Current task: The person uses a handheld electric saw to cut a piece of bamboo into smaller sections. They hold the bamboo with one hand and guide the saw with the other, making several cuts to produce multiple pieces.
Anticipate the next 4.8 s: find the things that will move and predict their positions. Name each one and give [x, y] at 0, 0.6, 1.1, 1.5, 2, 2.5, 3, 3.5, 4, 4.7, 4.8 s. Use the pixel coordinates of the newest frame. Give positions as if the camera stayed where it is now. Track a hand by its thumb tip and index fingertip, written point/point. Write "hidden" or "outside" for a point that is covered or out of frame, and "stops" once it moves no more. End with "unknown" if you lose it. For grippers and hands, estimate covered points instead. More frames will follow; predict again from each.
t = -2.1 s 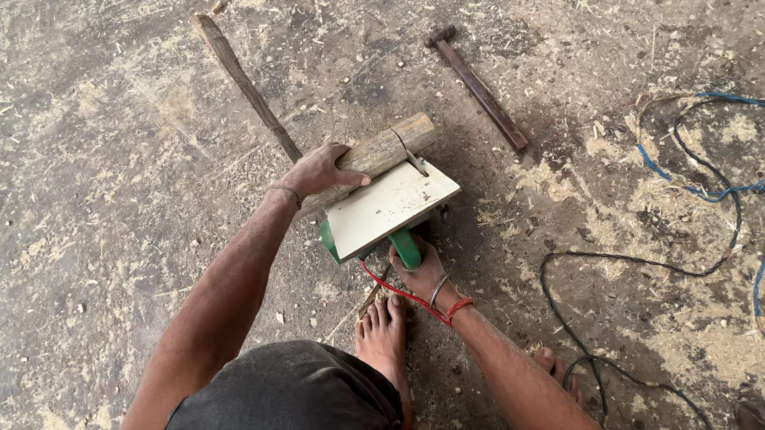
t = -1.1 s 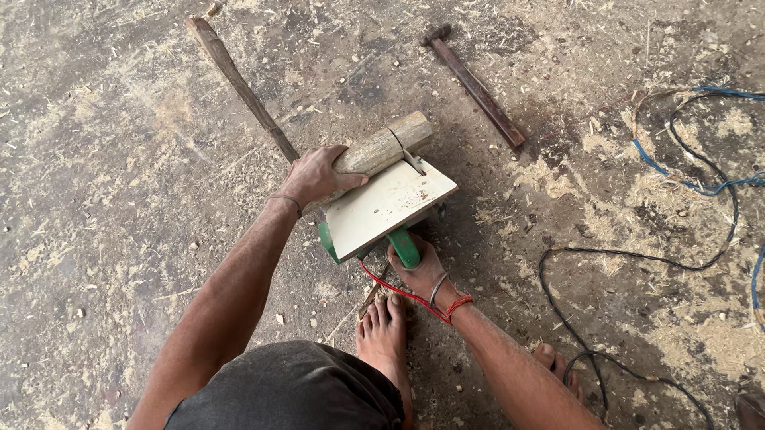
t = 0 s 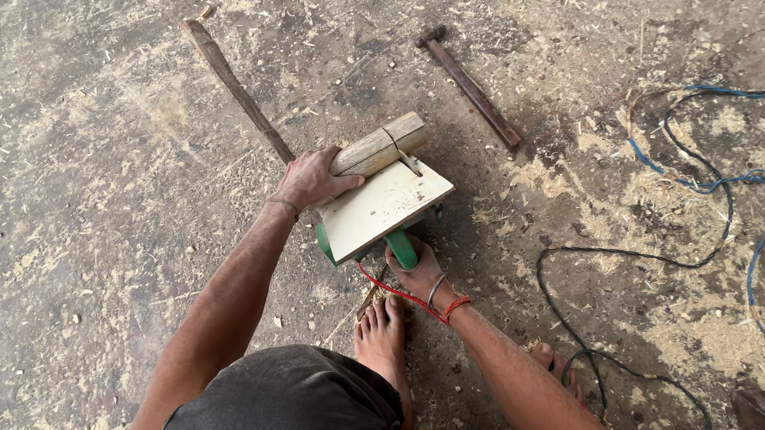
left hand: [377, 179]/[346, 162] [379, 182]/[349, 143] [379, 184]/[344, 161] [379, 181]/[348, 163] [379, 182]/[348, 147] [379, 175]/[353, 162] [381, 183]/[353, 157] [380, 183]/[354, 160] [377, 176]/[353, 148] [378, 182]/[352, 163] [377, 183]/[352, 162]

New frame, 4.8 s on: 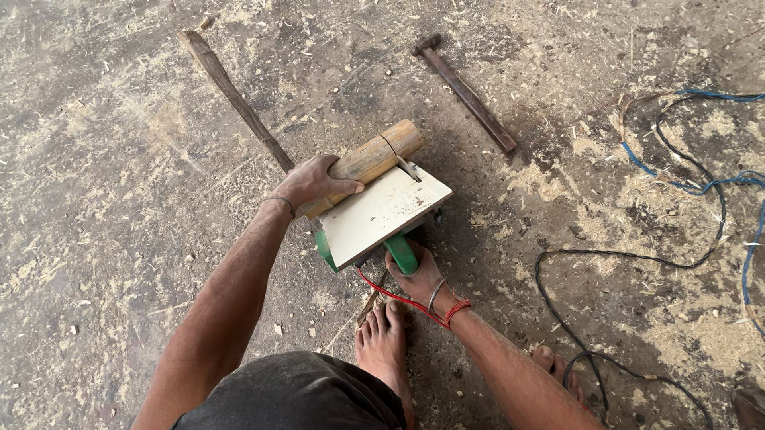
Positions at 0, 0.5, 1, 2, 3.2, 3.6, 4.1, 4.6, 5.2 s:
bamboo tube: [361, 166] [360, 167] [348, 163] [303, 157] [298, 173] [282, 164] [282, 180] [290, 180] [347, 162]
left hand: [376, 188]/[350, 168] [375, 186]/[354, 168] [362, 177]/[343, 161] [312, 161]/[303, 151] [311, 195]/[286, 147] [287, 196]/[257, 160] [263, 176]/[290, 190] [292, 183]/[281, 187] [336, 189]/[322, 150]

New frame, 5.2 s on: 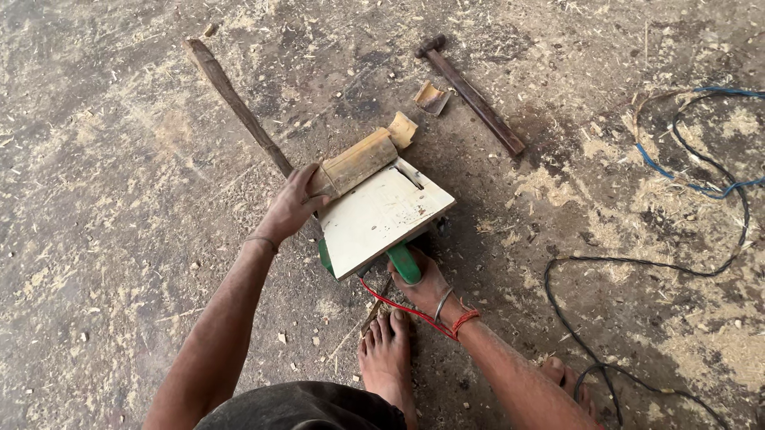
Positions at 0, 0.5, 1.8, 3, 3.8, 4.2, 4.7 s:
bamboo tube: [350, 167] [350, 165] [370, 153] stops
left hand: [339, 196]/[325, 156] [348, 192]/[329, 152] [369, 179]/[341, 141] [371, 181]/[344, 146] [370, 188]/[343, 152] [372, 187]/[344, 153] [371, 187]/[350, 162]

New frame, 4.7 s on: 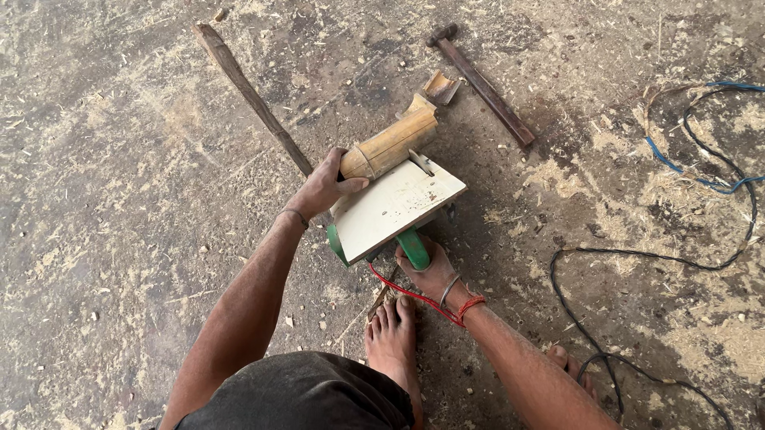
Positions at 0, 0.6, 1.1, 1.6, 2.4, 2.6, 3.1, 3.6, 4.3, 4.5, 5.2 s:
left hand: [382, 174]/[361, 150] [388, 173]/[358, 135] [387, 168]/[357, 143] [383, 163]/[356, 145] [385, 157]/[355, 137] [381, 159]/[355, 140] [390, 176]/[354, 142] [386, 169]/[356, 143] [381, 165]/[360, 165] [381, 171]/[357, 154] [373, 183]/[355, 146]

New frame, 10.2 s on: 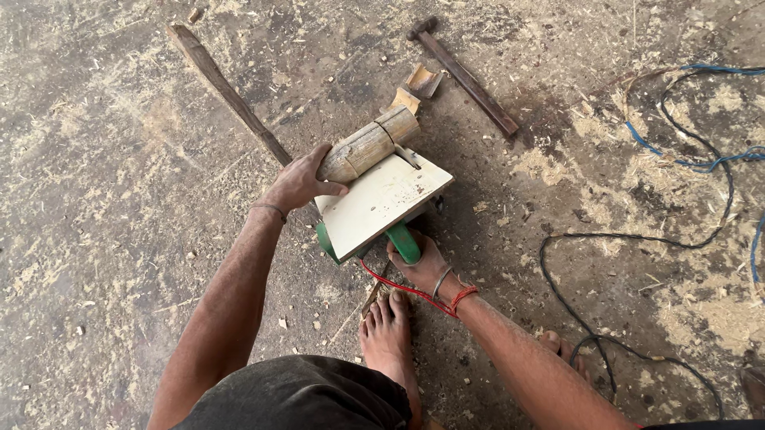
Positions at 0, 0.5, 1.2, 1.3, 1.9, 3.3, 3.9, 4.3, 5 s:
left hand: [364, 190]/[338, 134] [363, 182]/[343, 142] [363, 190]/[343, 136] [362, 189]/[342, 136] [366, 185]/[342, 147] [360, 175]/[344, 146] [362, 165]/[350, 155] [361, 162]/[351, 156] [357, 156]/[344, 161]

